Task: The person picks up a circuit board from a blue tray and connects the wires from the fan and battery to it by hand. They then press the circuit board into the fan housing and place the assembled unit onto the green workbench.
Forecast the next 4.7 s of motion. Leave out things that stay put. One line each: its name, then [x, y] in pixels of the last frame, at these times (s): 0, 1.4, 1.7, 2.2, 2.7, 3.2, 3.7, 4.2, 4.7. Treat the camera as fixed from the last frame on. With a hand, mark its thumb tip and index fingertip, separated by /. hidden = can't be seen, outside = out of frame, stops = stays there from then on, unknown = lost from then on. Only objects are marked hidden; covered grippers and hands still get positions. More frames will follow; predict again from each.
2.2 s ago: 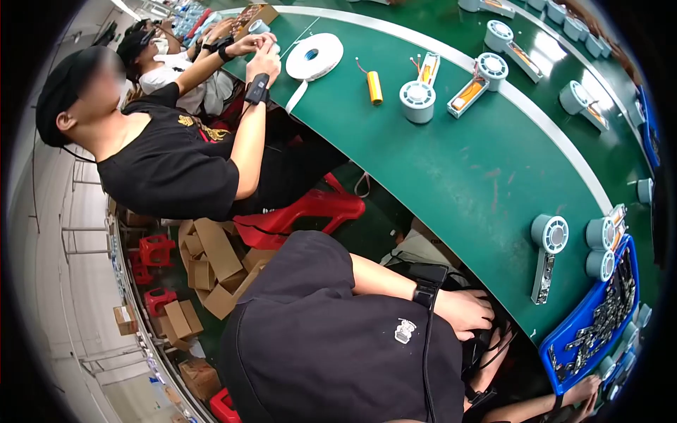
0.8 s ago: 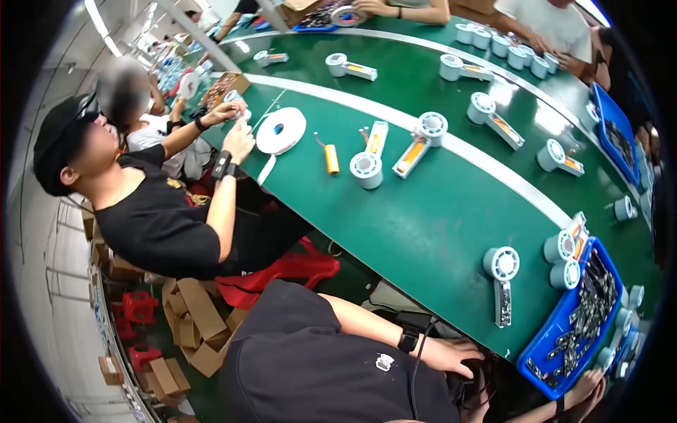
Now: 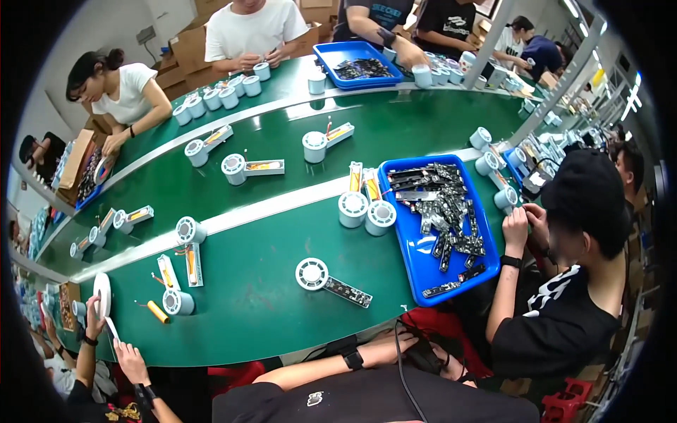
pale blue fan with orange battery: [238, 168] [238, 168] [238, 168] [296, 149] [316, 205] [322, 195] stops
pale blue fan with orange battery: [199, 151] [199, 151] [199, 151] [199, 151] [199, 151] [262, 128] [314, 183] [307, 228] [307, 228]
pale blue fan with orange battery: [316, 146] [316, 146] [316, 146] [316, 146] [316, 146] [316, 146] [412, 119] [419, 118] [290, 190]
left hand: [401, 355]/[420, 340] [287, 345]/[295, 335] [298, 308]/[306, 302] [298, 159]/[295, 134] [300, 208]/[328, 194] [273, 139]/[274, 132] [324, 219]/[316, 206] [315, 270]/[303, 241] [294, 294]/[283, 276]
right hand: [420, 349]/[407, 345] [521, 205]/[517, 201] [524, 213]/[518, 209] [452, 357]/[443, 362] [416, 345]/[418, 343] [376, 281]/[374, 276] [416, 130]/[407, 112] [416, 122]/[411, 103] [297, 209]/[271, 185]

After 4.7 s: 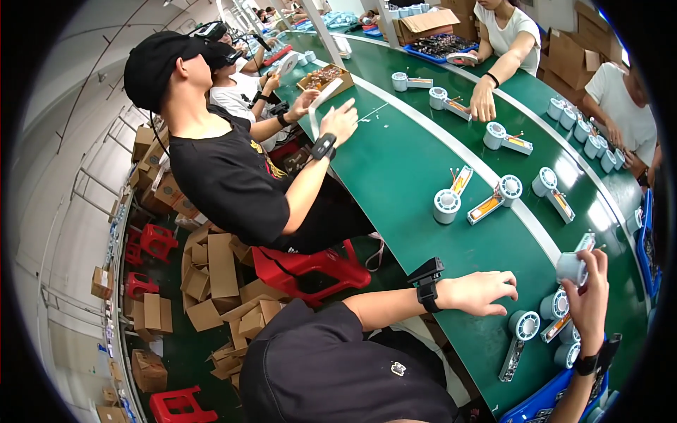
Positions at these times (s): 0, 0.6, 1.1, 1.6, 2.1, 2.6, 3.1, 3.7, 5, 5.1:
pale blue fan with circuit board: [523, 330] [523, 330] [523, 337] [507, 328] [504, 328] [500, 331] [501, 297] [494, 287] [631, 307] [631, 307]
pale blue fan with orange battery: [572, 268] [541, 290] stops
pale blue fan with orange battery: [546, 183] [546, 183] [546, 183] [546, 183] [546, 183] [546, 183] [546, 183] [546, 183] [604, 271] [606, 271]
left hand: [500, 315]/[512, 299] [492, 305]/[501, 292] [493, 317]/[502, 305] [474, 347]/[485, 339] [475, 359]/[485, 355] [481, 345]/[492, 345] [489, 334]/[495, 334] [485, 312]/[485, 311] [478, 309]/[476, 309] [480, 306]/[479, 305]
right hand: [569, 288]/[582, 256] [542, 316]/[552, 291] [498, 359]/[519, 349] [537, 380]/[542, 374] [499, 373]/[507, 361] [486, 366]/[496, 350] [478, 341]/[495, 335] [490, 354]/[505, 340] [605, 290]/[607, 285] [604, 282]/[606, 275]

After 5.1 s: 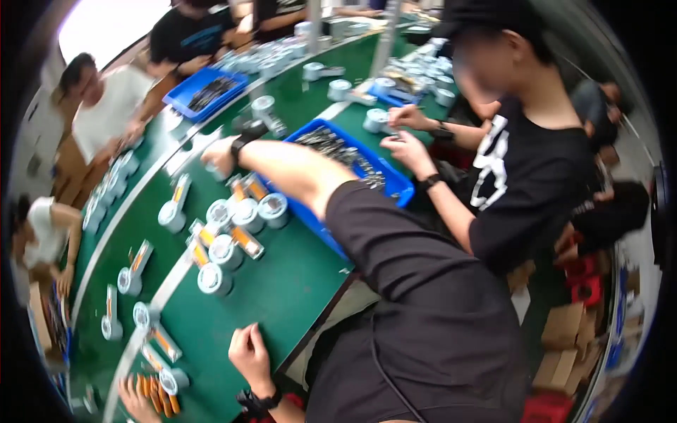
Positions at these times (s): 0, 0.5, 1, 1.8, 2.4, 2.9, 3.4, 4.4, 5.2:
pale blue fan with orange battery: [215, 166] [220, 247] [265, 283] [265, 286] [265, 286] [264, 286] [257, 284] [263, 286] [267, 282]
narrow black circuit board: hidden hidden hidden hidden [288, 328] [294, 326] [289, 324] [264, 318] [279, 311]
left hand: [253, 328]/[254, 328] [256, 321]/[254, 321] [253, 326]/[255, 325] [261, 331]/[259, 326] [295, 329]/[282, 334] [299, 315]/[288, 307] [293, 308]/[280, 303] [268, 320]/[261, 306] [285, 315]/[271, 303]
right hand: [224, 168]/[219, 165] [215, 263]/[215, 240] [267, 276]/[262, 263] [317, 184]/[309, 177] [321, 283]/[302, 273] [305, 302]/[288, 301] [298, 301]/[277, 295] [287, 304]/[277, 299] [286, 306]/[285, 300]

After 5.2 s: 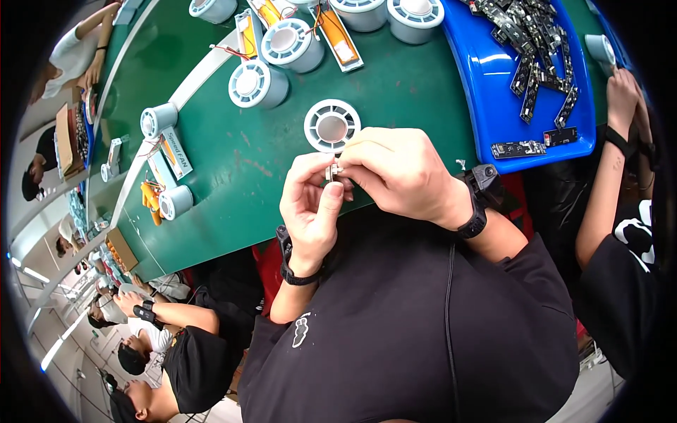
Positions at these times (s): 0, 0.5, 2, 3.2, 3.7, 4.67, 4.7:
narrow black circuit board: [332, 173] [310, 191] [314, 189] [319, 201] [311, 193] hidden hidden
left hand: [338, 185]/[327, 154] [336, 183]/[306, 163] [333, 178]/[330, 161] [339, 185]/[338, 182] [323, 182]/[321, 185] [308, 168]/[301, 154] [307, 173]/[302, 158]
right hand: [348, 169]/[351, 164] [351, 174]/[351, 170] [359, 183]/[358, 180] [353, 185]/[352, 175] [349, 183]/[353, 177] [327, 186]/[341, 183] [332, 184]/[344, 182]

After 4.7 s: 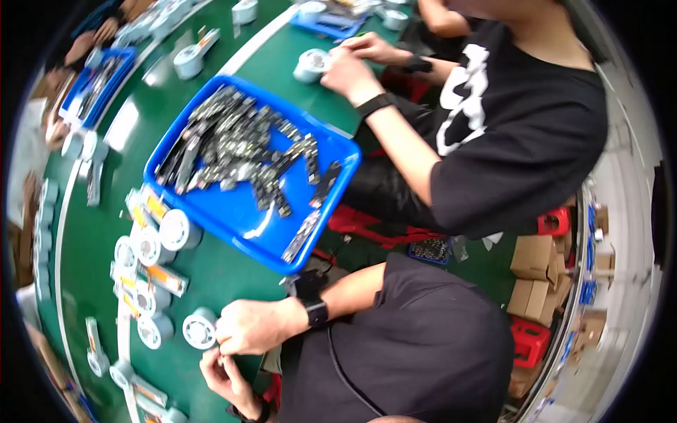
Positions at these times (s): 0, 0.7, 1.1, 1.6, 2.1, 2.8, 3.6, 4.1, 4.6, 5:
pale blue fan with orange battery: [203, 329] [209, 325] [209, 325] [206, 327] [206, 326] [210, 318] [206, 322] [205, 325] [206, 324] [213, 318]
narrow black circuit board: hidden [229, 351] [232, 349] [230, 353] [234, 353] [231, 356] [220, 350] [227, 348] [222, 347] [213, 350]
left hand: [225, 355]/[215, 348] [239, 354]/[226, 342] [243, 349]/[226, 338] [234, 358]/[226, 347] [236, 354]/[227, 346] [242, 348]/[226, 339] [234, 346]/[209, 339] [239, 341]/[216, 339] [233, 342]/[210, 340] [228, 342]/[202, 340]
right hand: [235, 354]/[239, 348] [234, 339]/[226, 341] [235, 340]/[230, 339] [237, 354]/[235, 344] [235, 349]/[233, 340] [238, 324]/[228, 320] [228, 334]/[218, 338] [232, 339]/[218, 343] [237, 340]/[221, 337] [241, 326]/[230, 330]

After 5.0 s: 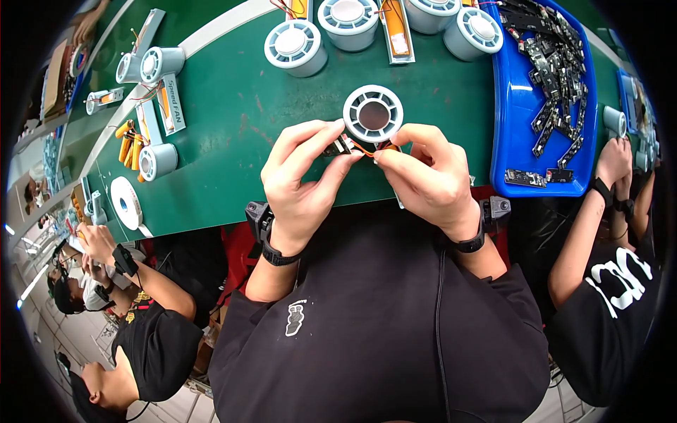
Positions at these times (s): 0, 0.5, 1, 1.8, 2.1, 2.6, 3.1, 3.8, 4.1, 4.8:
pale blue fan with orange battery: [374, 118] [366, 121] [370, 118] [380, 118] [382, 119] [389, 115] [379, 116] [375, 119] [382, 114] [383, 108]
narrow black circuit board: [338, 147] [354, 170] [337, 124] [337, 112] [336, 114] [351, 152] [351, 152] [351, 152] [351, 152] [391, 174]
pale blue fan with orange battery: [131, 67] [131, 67] [131, 67] [131, 67] [131, 67] [131, 67] [254, 10] [246, 49] stops
pale blue fan with orange battery: [95, 102] [95, 102] [95, 102] [95, 102] [95, 102] [95, 102] [95, 102] [152, 33] [230, 23] [231, 19]
left hand: [354, 155]/[343, 123] [355, 182]/[363, 155] [362, 175]/[363, 150] [361, 162]/[368, 144] [366, 161]/[371, 143] [249, 47]/[230, 14] [261, 33]/[254, 1] [169, 18]/[163, 12] [237, 17]/outside [390, 187]/[389, 162]
right hand: [388, 158]/[385, 152] [388, 161]/[389, 156] [386, 159]/[379, 136] [390, 162]/[375, 116] [387, 187]/[385, 126] [387, 153]/[389, 106] [377, 160]/[379, 117] [381, 156]/[379, 114] [390, 153]/[385, 112] [411, 159]/[412, 154]

